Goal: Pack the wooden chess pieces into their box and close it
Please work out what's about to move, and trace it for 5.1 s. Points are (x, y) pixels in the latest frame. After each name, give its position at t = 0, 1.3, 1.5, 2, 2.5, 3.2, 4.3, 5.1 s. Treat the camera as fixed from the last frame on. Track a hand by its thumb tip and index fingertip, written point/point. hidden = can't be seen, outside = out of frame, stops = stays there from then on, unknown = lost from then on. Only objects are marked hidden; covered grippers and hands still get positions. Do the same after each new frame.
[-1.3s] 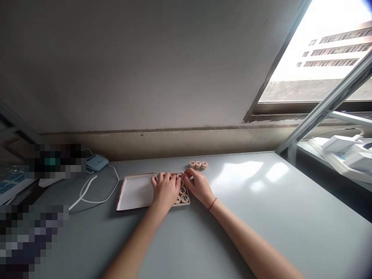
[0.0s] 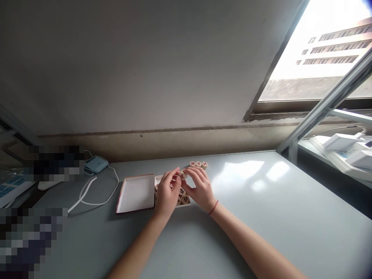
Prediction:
round wooden chess piece: (183, 176) (210, 165) (210, 165) (210, 165) hidden hidden hidden hidden
round wooden chess piece: (179, 174) (174, 174) (173, 174) (176, 177) (210, 163) stops
round wooden chess piece: hidden hidden hidden hidden hidden hidden (179, 181) (194, 174)
round wooden chess piece: hidden hidden hidden hidden hidden hidden (175, 180) (150, 175)
left hand: (179, 177)/(180, 169) (171, 175)/(172, 171) (172, 176)/(172, 172) (176, 179)/(175, 173) (157, 176)/(161, 177) (157, 180)/(159, 186) (177, 180)/(178, 178) (154, 178)/(151, 171)
right hand: (185, 179)/(182, 172) (209, 168)/(210, 167) (211, 166)/(211, 162) (179, 184)/(174, 179) (211, 165)/(211, 164) (196, 170)/(192, 168) (177, 185)/(174, 177) (195, 176)/(192, 173)

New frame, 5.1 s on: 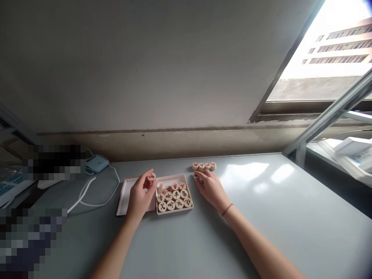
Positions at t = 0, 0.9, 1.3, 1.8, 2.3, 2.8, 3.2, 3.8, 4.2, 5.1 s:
round wooden chess piece: (151, 177) (184, 181) (195, 172) stops
round wooden chess piece: hidden hidden hidden hidden hidden hidden hidden (176, 188) (203, 174) hidden
round wooden chess piece: hidden hidden hidden hidden hidden hidden hidden (173, 187) (165, 182) (203, 174)
left hand: (156, 180)/(152, 172) (175, 194)/(177, 180) (158, 185)/(158, 185) (161, 185)/(161, 187) (168, 188)/(171, 189) (167, 186)/(168, 188) (168, 187)/(169, 189) (173, 186)/(174, 186) (168, 186)/(167, 180) (178, 198)/(184, 190)
right hand: (197, 178)/(194, 175) (186, 186)/(184, 184) (197, 177)/(194, 174) (200, 178)/(197, 173) (200, 177)/(196, 172) (199, 177)/(197, 170) (199, 176)/(196, 168) (180, 194)/(173, 187) (207, 176)/(206, 180) (206, 175)/(205, 175)

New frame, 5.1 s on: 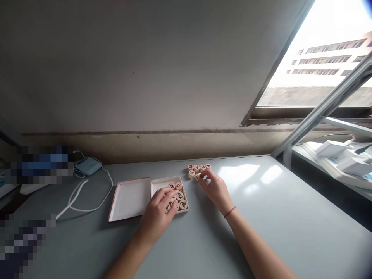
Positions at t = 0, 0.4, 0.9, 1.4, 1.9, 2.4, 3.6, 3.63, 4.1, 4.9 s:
round wooden chess piece: hidden hidden hidden hidden (180, 187) (197, 176) (209, 178) (209, 178) hidden hidden
round wooden chess piece: hidden hidden hidden hidden (171, 188) (168, 180) (181, 187) (181, 187) (206, 176) (206, 173)
left hand: (174, 200)/(180, 192) (173, 199)/(179, 194) (164, 185)/(166, 185) (170, 186)/(170, 192) (172, 187)/(172, 189) (170, 182)/(171, 180) (183, 188)/(179, 186) (182, 188)/(178, 186) (170, 182)/(169, 182) (173, 187)/(176, 191)
right hand: (202, 177)/(201, 177) (201, 178)/(199, 175) (190, 185)/(184, 178) (194, 193)/(177, 184) (194, 189)/(181, 183) (195, 180)/(191, 170) (182, 195)/(176, 190) (186, 191)/(181, 187) (209, 179)/(208, 179) (188, 185)/(185, 184)

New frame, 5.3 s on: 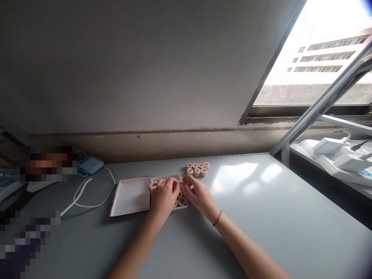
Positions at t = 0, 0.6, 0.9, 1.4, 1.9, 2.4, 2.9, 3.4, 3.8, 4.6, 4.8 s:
round wooden chess piece: (181, 184) (204, 168) (210, 173) (210, 173) hidden hidden hidden hidden hidden hidden hidden
round wooden chess piece: (177, 184) (172, 177) (171, 180) (182, 181) (210, 173) stops
round wooden chess piece: hidden hidden hidden hidden hidden hidden hidden hidden hidden (172, 193) (177, 185)
left hand: (177, 183)/(178, 186) (171, 180)/(171, 177) (172, 185)/(173, 177) (179, 190)/(181, 179) (176, 188)/(179, 179) (175, 188)/(179, 181) (162, 179)/(166, 177) (159, 190)/(160, 197) (162, 191)/(159, 197) (170, 185)/(171, 191) (168, 184)/(169, 189)
right hand: (185, 184)/(182, 184) (204, 171)/(205, 170) (210, 174)/(213, 173) (182, 184)/(182, 180) (212, 175)/(211, 173) (213, 175)/(209, 171) (196, 173)/(192, 172) (179, 184)/(184, 197) (179, 185)/(184, 197) (173, 197)/(170, 193) (180, 189)/(177, 186)

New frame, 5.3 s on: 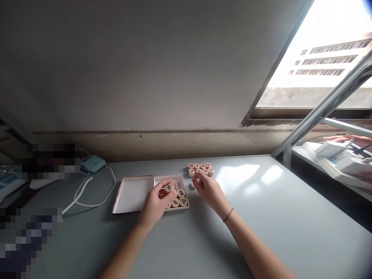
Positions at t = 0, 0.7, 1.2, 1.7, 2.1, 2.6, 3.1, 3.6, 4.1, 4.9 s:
round wooden chess piece: (168, 188) (195, 180) (193, 180) stops
round wooden chess piece: hidden hidden hidden hidden hidden hidden hidden (175, 191) (203, 181) hidden
round wooden chess piece: hidden hidden hidden hidden hidden hidden (165, 195) (170, 189) (154, 180) (199, 178)
left hand: (176, 191)/(172, 182) (175, 195)/(179, 189) (170, 193)/(174, 191) (168, 191)/(171, 187) (165, 193)/(167, 196) (166, 194)/(169, 194) (168, 195)/(171, 195) (175, 189)/(175, 185) (161, 181)/(156, 171) (185, 204)/(177, 179)
right hand: (194, 181)/(193, 182) (198, 185)/(195, 183) (197, 185)/(195, 182) (196, 181)/(195, 179) (185, 188)/(181, 191) (187, 189)/(179, 188) (185, 190)/(181, 194) (175, 197)/(172, 188) (206, 185)/(201, 179) (199, 182)/(195, 177)

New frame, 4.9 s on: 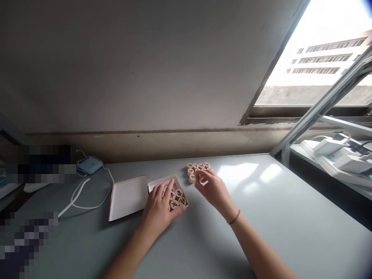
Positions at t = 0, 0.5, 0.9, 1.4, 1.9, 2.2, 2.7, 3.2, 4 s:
round wooden chess piece: hidden hidden hidden hidden (179, 190) (195, 178) (207, 180) hidden hidden
round wooden chess piece: hidden hidden hidden hidden (175, 189) (173, 185) (172, 187) (198, 179) (206, 177)
left hand: (184, 205)/(175, 179) (183, 208)/(179, 187) (182, 211)/(180, 188) (171, 193)/(171, 198) (174, 191)/(176, 188) (172, 189)/(172, 186) (174, 192)/(174, 183) (181, 197)/(182, 187) (175, 195)/(180, 194)
right hand: (198, 182)/(194, 177) (205, 184)/(201, 180) (203, 181)/(201, 179) (183, 193)/(178, 194) (179, 198)/(176, 190) (194, 181)/(192, 177) (204, 179)/(206, 180) (198, 185)/(197, 183) (210, 181)/(209, 180)

